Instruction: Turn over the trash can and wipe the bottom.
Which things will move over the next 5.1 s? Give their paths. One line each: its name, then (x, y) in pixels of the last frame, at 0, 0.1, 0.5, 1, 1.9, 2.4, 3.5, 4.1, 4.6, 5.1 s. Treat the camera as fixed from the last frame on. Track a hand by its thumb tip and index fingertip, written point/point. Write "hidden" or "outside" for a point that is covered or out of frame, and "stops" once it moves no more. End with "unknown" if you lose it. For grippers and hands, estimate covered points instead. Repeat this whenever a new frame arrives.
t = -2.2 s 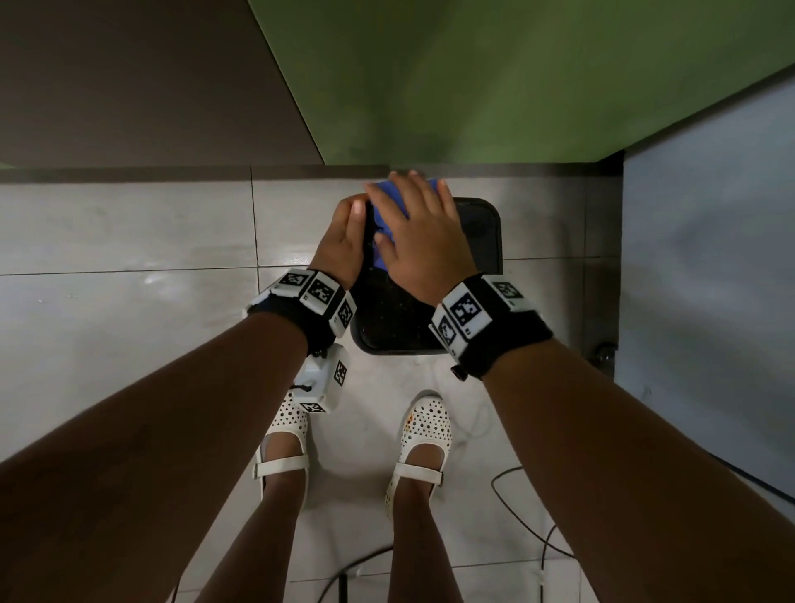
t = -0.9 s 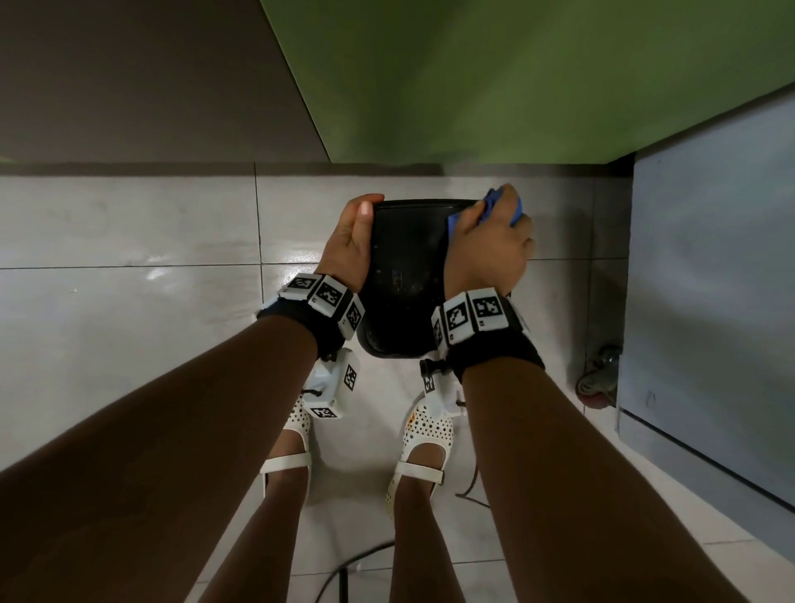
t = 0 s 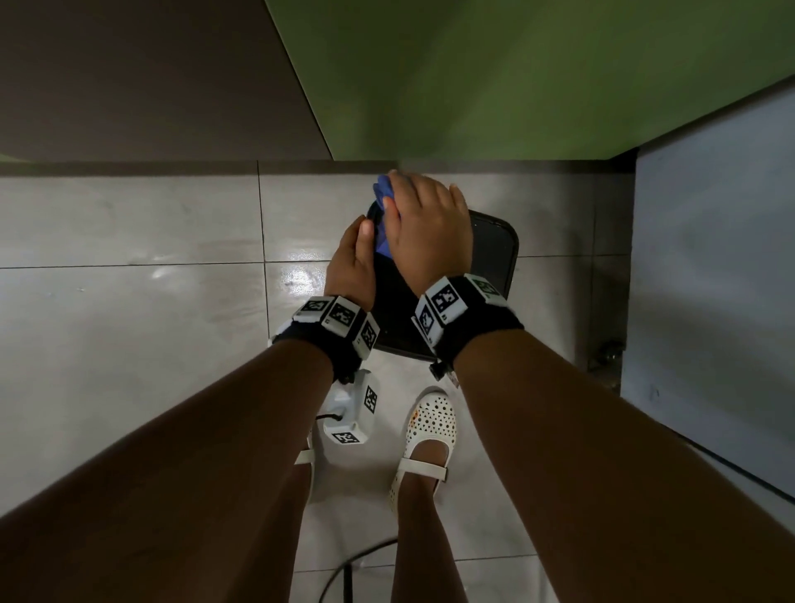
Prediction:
black trash can: (432, 279) (432, 278) (436, 278) (437, 279) (437, 279) (433, 283) (435, 280) (432, 276) (427, 282) (415, 277)
blue cloth: (385, 209) (409, 208) (472, 220) (433, 214) (502, 229) (410, 194) (494, 225) (401, 202) (439, 191) (437, 209)
left hand: (363, 221)/(370, 217) (365, 220)/(366, 215) (371, 219)/(372, 201) (368, 220)/(371, 206) (372, 216)/(363, 195) (354, 275)/(338, 273) (361, 235)/(361, 224) (353, 218)/(364, 205) (359, 215)/(368, 217) (367, 208)/(368, 204)
right hand: (389, 197)/(394, 180) (414, 201)/(421, 185) (481, 211)/(482, 217) (431, 214)/(438, 181) (505, 224)/(532, 206) (414, 190)/(393, 164) (492, 230)/(506, 194) (396, 224)/(392, 173) (424, 227)/(432, 177) (431, 228)/(455, 181)

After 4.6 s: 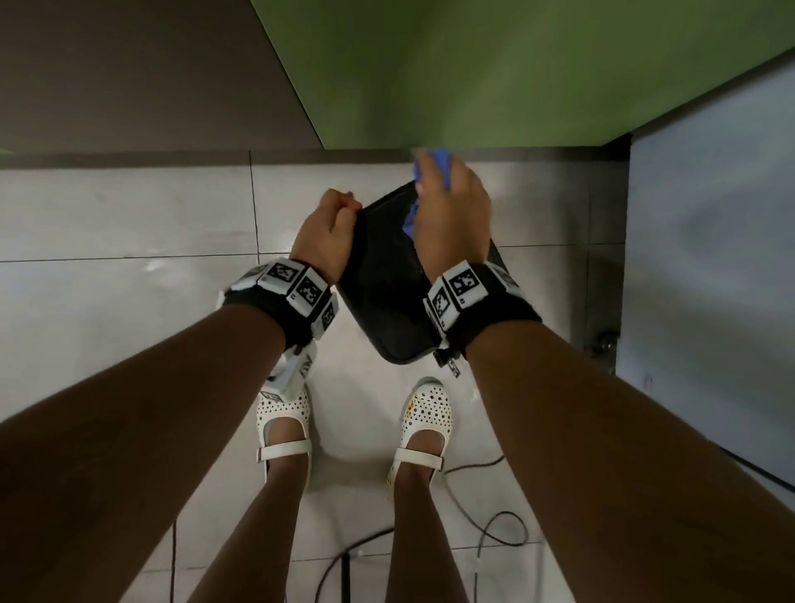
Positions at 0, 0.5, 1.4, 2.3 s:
blue cloth: (429, 178) (427, 196) (472, 204) (454, 216)
left hand: (348, 203)/(358, 205) (356, 196)/(358, 192) stops
right hand: (414, 215)/(422, 163) (421, 215)/(444, 167) (463, 219)/(490, 171) (446, 237)/(465, 189)

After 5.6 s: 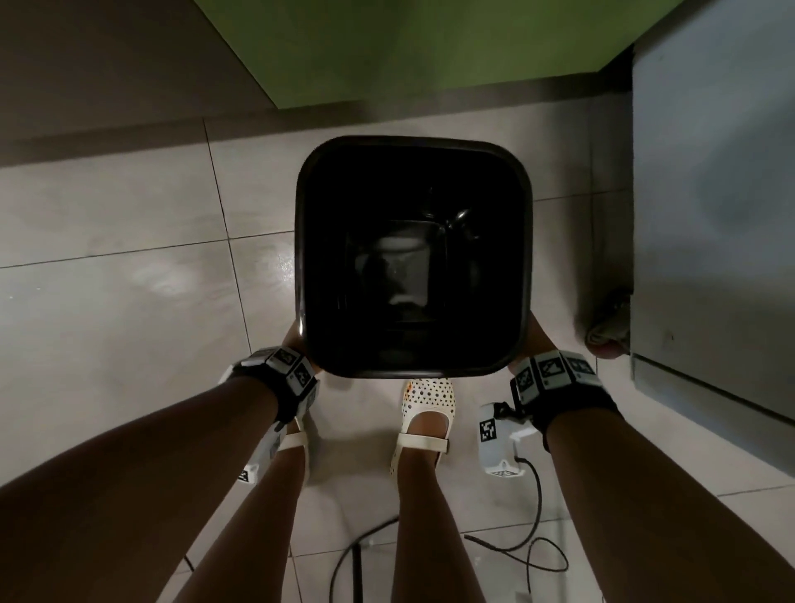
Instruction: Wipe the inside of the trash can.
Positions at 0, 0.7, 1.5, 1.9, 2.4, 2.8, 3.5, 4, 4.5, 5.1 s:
black trash can: (414, 257) (390, 275) (390, 286) (397, 284) (395, 288) (389, 284) (386, 291) (378, 271) (361, 279) (383, 285)
blue cloth: hidden (390, 86) (363, 177) (428, 185) (403, 176) (422, 157) (416, 189) (442, 183) (351, 157) (387, 142)
left hand: (341, 334)/(340, 325) (300, 120)/(326, 138) (325, 158)/(331, 190) (324, 153)/(321, 194) (307, 163)/(315, 204) (313, 185)/(314, 200) (331, 181)/(333, 192) (312, 183)/(307, 176) (336, 166)/(339, 177) (333, 183)/(340, 186)
right hand: (482, 303)/(485, 315) (373, 80)/(393, 11) (359, 205)/(374, 177) (408, 174)/(431, 155) (395, 171)/(417, 174) (421, 117)/(436, 139) (426, 159)/(444, 172) (441, 153)/(453, 167) (342, 141)/(357, 135) (382, 130)/(404, 119)

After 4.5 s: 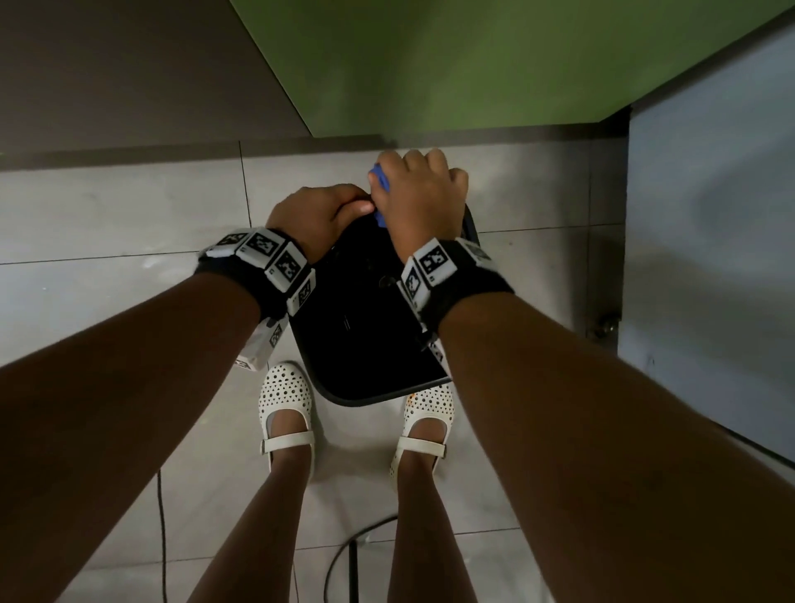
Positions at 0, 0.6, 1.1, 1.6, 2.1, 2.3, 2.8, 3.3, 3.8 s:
black trash can: (383, 296) (402, 302) (408, 304) (410, 304) (410, 299) (413, 300) (384, 290) (400, 288) (403, 288)
blue cloth: (381, 189) (413, 179) (348, 183) (472, 232) (434, 203) (477, 226) (355, 173) (381, 175) (368, 161)
left hand: (369, 198)/(368, 205) (365, 212)/(369, 213) (346, 210)/(356, 208) (345, 211)/(350, 204) (338, 214)/(342, 205) (337, 225)/(341, 216) (323, 202)/(327, 207) (338, 201)/(342, 206) (340, 204)/(346, 191)
right hand: (375, 176)/(387, 170) (410, 169)/(429, 159) (338, 184)/(349, 173) (477, 218)/(480, 234) (431, 199)/(453, 186) (496, 195)/(503, 210) (345, 154)/(357, 137) (378, 167)/(396, 145) (363, 161)/(374, 144)

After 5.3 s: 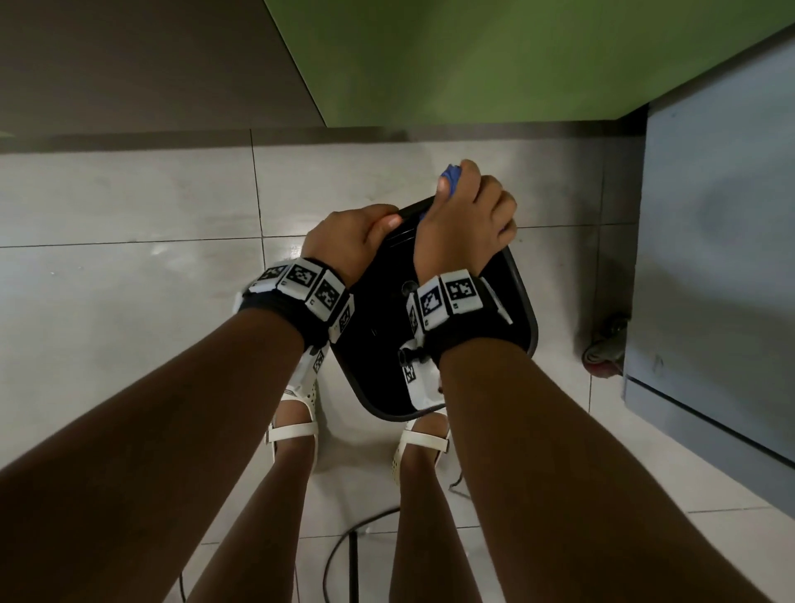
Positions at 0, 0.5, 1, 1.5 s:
black trash can: (422, 306) (429, 288) (409, 284) (419, 279)
blue cloth: (451, 178) (443, 185) (361, 177) (464, 193)
left hand: (393, 213)/(400, 219) (362, 216)/(370, 218) (334, 202)/(339, 197) (334, 206)/(337, 204)
right hand: (446, 180)/(463, 168) (456, 165)/(472, 161) (361, 182)/(363, 155) (465, 189)/(486, 168)

